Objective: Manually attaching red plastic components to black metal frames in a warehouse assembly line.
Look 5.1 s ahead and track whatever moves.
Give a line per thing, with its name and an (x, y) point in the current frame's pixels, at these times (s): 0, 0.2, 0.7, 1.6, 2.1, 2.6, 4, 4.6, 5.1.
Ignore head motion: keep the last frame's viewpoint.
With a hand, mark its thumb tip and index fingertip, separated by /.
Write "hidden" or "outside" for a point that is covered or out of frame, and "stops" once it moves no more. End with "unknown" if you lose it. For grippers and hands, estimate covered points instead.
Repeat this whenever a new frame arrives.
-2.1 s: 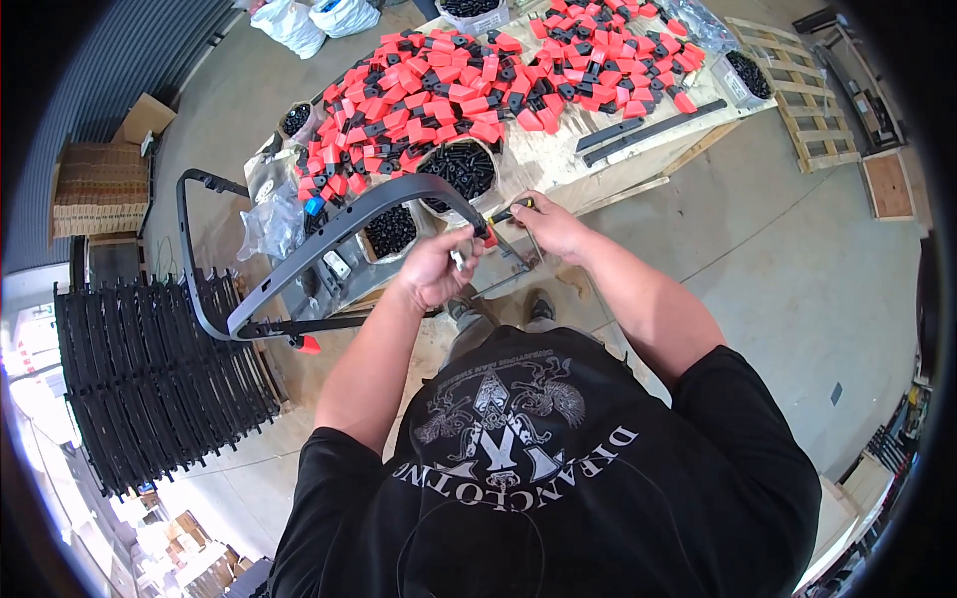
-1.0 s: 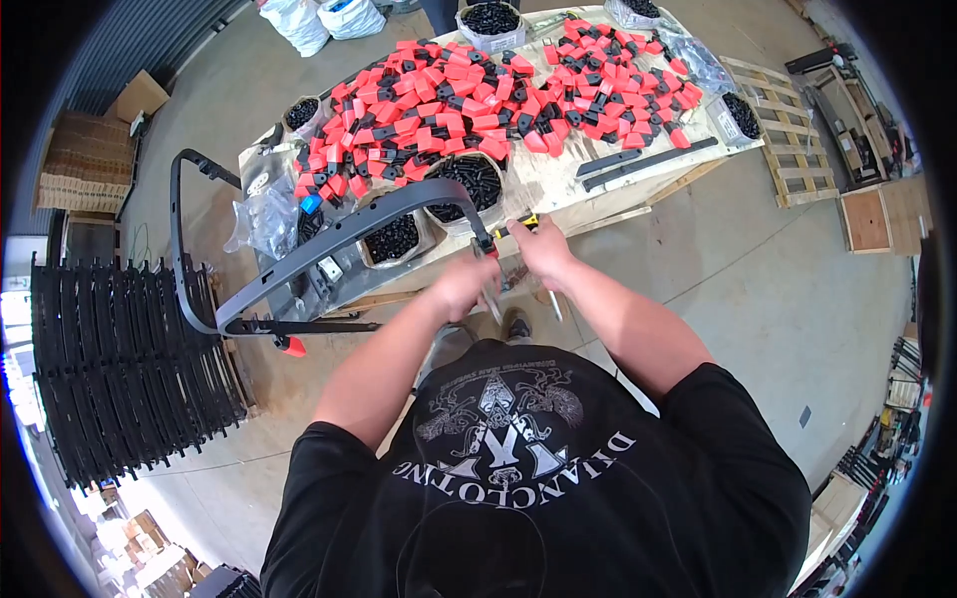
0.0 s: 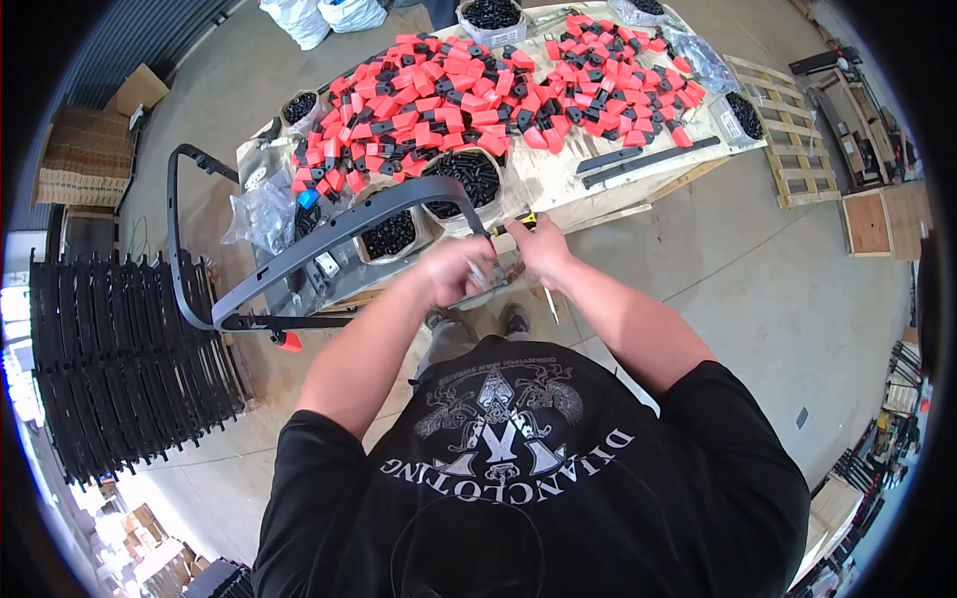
black metal frame with red latches: (308, 248) (308, 248) (308, 248) (308, 248) (308, 248) (308, 248) (308, 248) (349, 242) (338, 251)
yellow and black T-handle wrench: (528, 224) (530, 224) (527, 225) (529, 230) (524, 233) (513, 225) (369, 270) stops
silver ratchet wrench: (477, 274) (497, 304) (485, 295) (498, 307) (495, 307) (368, 303) (343, 254) stops
left hand: (495, 265)/(491, 277) (493, 276)/(478, 275) (498, 277)/(483, 281) (493, 277)/(474, 272) (495, 276)/(478, 271) (381, 309)/(377, 305) (317, 353)/(305, 340) (302, 325)/(298, 327) (306, 333)/(300, 340)
right hand: (510, 221)/(527, 225) (510, 223)/(527, 229) (509, 223)/(526, 227) (505, 245)/(517, 246) (518, 269)/(537, 251) (500, 234)/(520, 213) (405, 310)/(413, 307) (492, 252)/(514, 246) (476, 251)/(488, 256)

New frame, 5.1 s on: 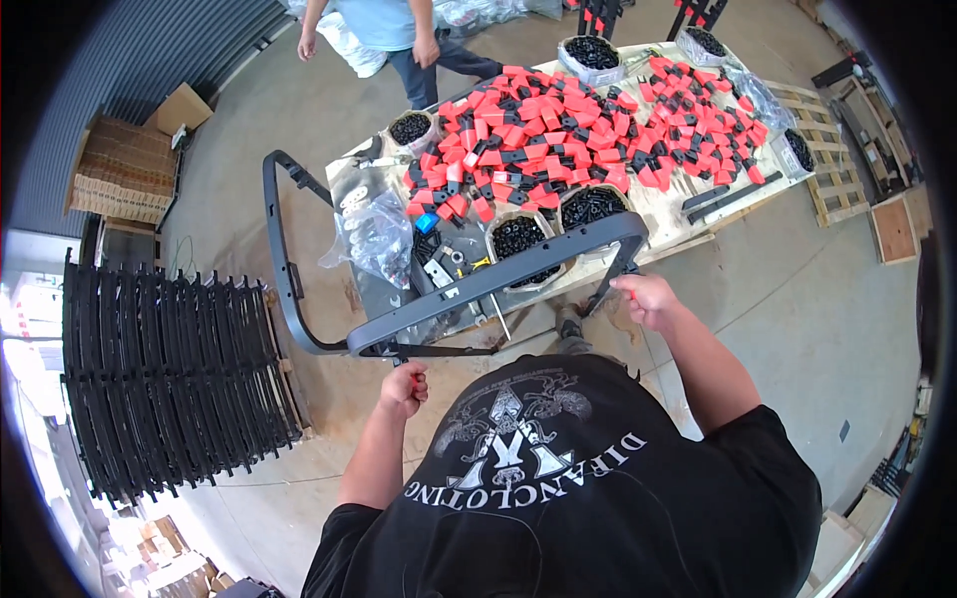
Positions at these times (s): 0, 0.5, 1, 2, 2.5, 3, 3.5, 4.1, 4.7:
black metal frame with red latches: (501, 275) (496, 288) (502, 292) (511, 286) (501, 270) (480, 282) stops
left hand: (422, 360)/(415, 367) (416, 368)/(412, 381) (428, 355)/(416, 360) (431, 363)/(419, 346) (431, 366)/(413, 355) (353, 250)/(358, 246) (392, 263)/(385, 257) (372, 237)/(358, 232) (418, 309)/(410, 297)
right hand: (615, 280)/(626, 285) (622, 278)/(634, 286) (627, 289)/(640, 290) (628, 295)/(640, 275) (447, 162)/(455, 149) (461, 217)/(471, 211) (460, 221)/(469, 215) (465, 218)/(474, 207) (466, 207)/(476, 199)

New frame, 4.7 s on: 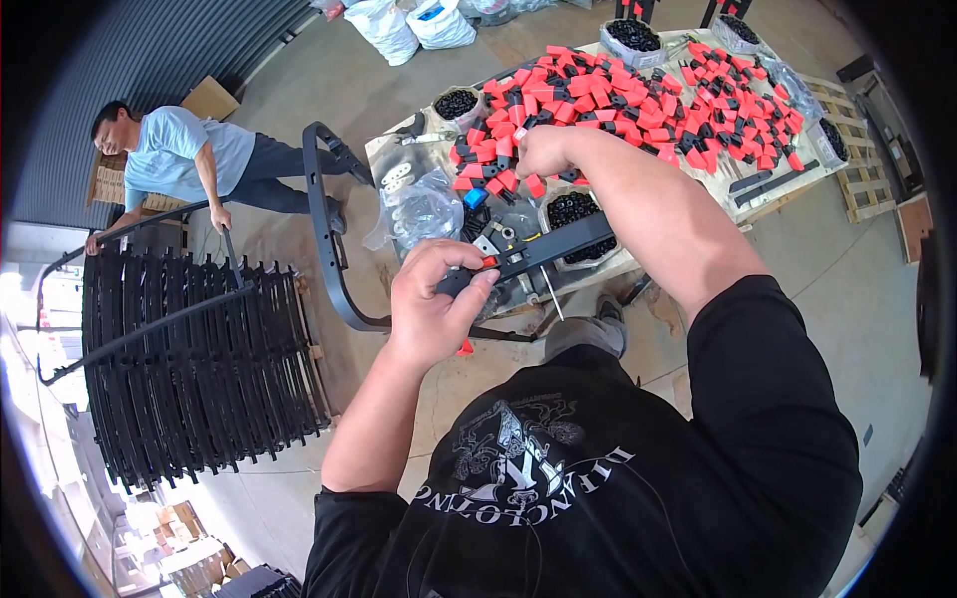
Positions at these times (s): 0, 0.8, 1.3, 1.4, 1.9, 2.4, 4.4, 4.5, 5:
black metal frame with red latches: (535, 253) (535, 253) (535, 253) (535, 253) (535, 253) (535, 253) (535, 253) (535, 253) (561, 302)
small red plastic insert: (489, 262) (515, 248) (527, 247) (528, 246) (530, 245) hidden (514, 256) (513, 256) (531, 340)
left hand: (483, 275)/(476, 261) (512, 266)/(498, 252) (515, 272)/(504, 250) (516, 275)/(503, 249) (505, 270)/(503, 262) (575, 227)/(566, 201) (505, 256)/(509, 241) (504, 255)/(510, 239) (522, 330)/(511, 302)
right hand: (520, 179)/(529, 173) (518, 180)/(531, 176) (517, 179)/(526, 173) (517, 180)/(527, 173) (516, 179)/(526, 170) (517, 175)/(523, 166) (519, 174)/(529, 172) (521, 172)/(530, 170) (514, 219)/(524, 214)

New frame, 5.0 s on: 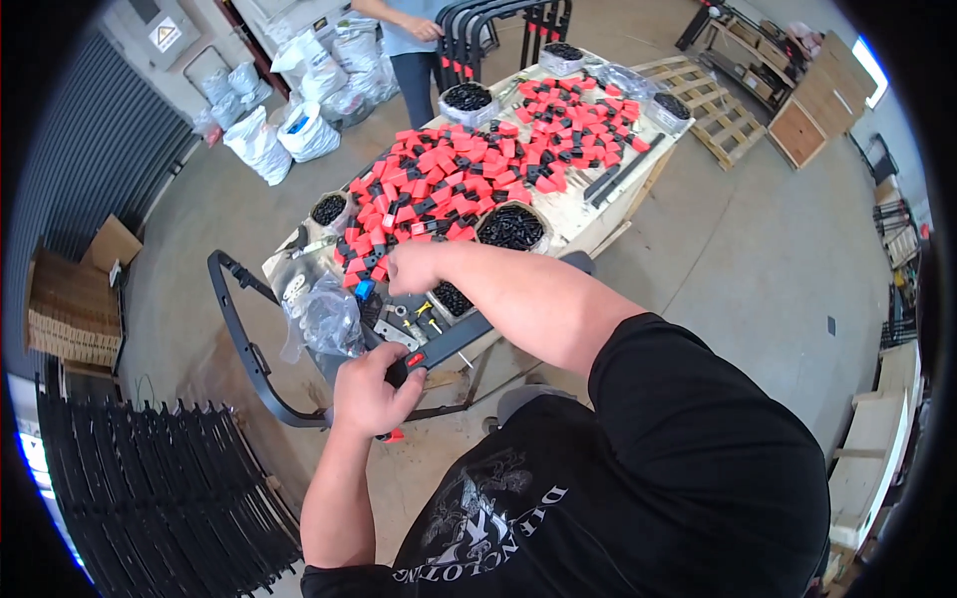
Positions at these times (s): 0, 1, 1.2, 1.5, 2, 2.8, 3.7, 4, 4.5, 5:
black metal frame with red latches: (452, 342) (682, 206) (716, 163) (728, 126) (688, 98) (667, 103) stops
plain black metal frame: (241, 341) (241, 341) (241, 341) (241, 341) (241, 341) (241, 341) (223, 453) (304, 462) (496, 413) (562, 355)
small red plastic insert: (416, 360) (689, 198) (713, 160) (723, 129) (678, 96) stops
left hand: (423, 371)/(408, 353) (578, 273)/(573, 269) (633, 206)/(627, 203) (676, 172)/(665, 170) (643, 136)/(633, 130) (486, 222)/(456, 213) (270, 462)/(276, 476) (411, 430)/(406, 439) (534, 464)/(509, 465) (429, 485)/(448, 476)
right hand: (398, 292)/(406, 286) (692, 182)/(684, 196) (728, 144)/(718, 160) (770, 127)/(761, 130) (734, 391)/(731, 397) (706, 307)/(706, 311) (606, 340)/(609, 335) (559, 367)/(554, 354) (603, 352)/(603, 337) (643, 267)/(645, 255)

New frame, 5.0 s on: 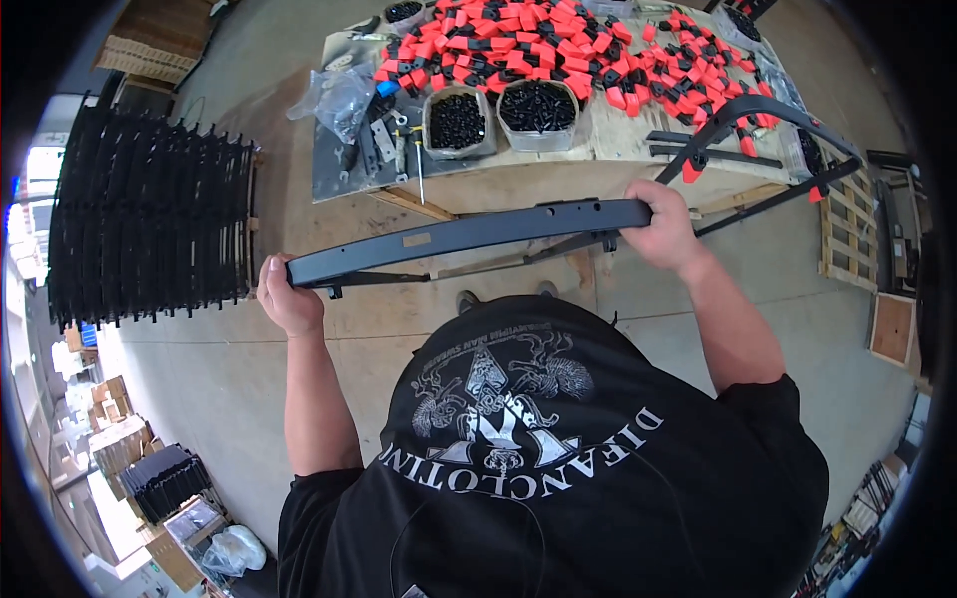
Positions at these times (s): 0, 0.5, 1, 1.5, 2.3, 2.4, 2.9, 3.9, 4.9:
plain black metal frame: (461, 233) (387, 162) (409, 117) stops
left hand: (270, 261)/(293, 265) (258, 182)/(273, 190) (275, 149)/(290, 150) (259, 159)/(277, 165) (367, 324)/(365, 319) (369, 324)/(369, 322) (387, 296)/(387, 300) (405, 277)/(401, 283) (409, 276)/(405, 281)
right hand: (620, 222)/(630, 211) (520, 156)/(528, 147) (523, 94)/(532, 89) (550, 89)/(550, 72) (536, 114)/(530, 111) (539, 114)/(532, 110) (557, 84)/(552, 86) (546, 108)/(546, 106) (555, 106)/(557, 104)

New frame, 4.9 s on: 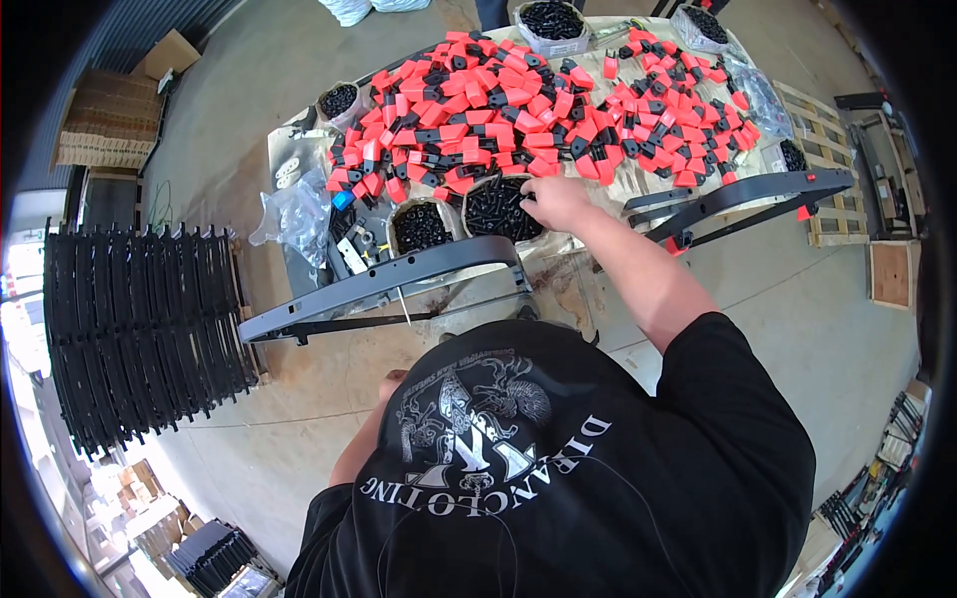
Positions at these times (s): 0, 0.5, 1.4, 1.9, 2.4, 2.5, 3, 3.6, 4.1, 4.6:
handful of black bolts: (528, 196) (546, 218) (584, 268) (588, 334) (530, 359) (534, 363) (528, 344) (579, 280) hidden hidden
small black nuts: hidden hidden hidden hidden hidden hidden (469, 280) (389, 326) hidden hidden
pair of red and black plastic latches: hidden hidden hidden hidden hidden hidden hidden hidden (595, 155) (586, 255)
left hand: (413, 372)/(410, 374) (416, 376)/(411, 380) (448, 243)/(438, 224) (440, 231)/(440, 230) (452, 245)/(448, 223) (451, 246)/(449, 224) (471, 287)/(475, 277) (410, 329)/(407, 326) (419, 385)/(412, 383) (407, 374)/(406, 372)
right hand: (528, 200)/(529, 193) (547, 217)/(532, 205) (583, 247)/(573, 264) (589, 313)/(584, 324) (528, 341)/(526, 344) (532, 346)/(529, 349) (532, 326)/(521, 332) (584, 257)/(576, 262) (582, 175)/(599, 170) (597, 250)/(587, 255)

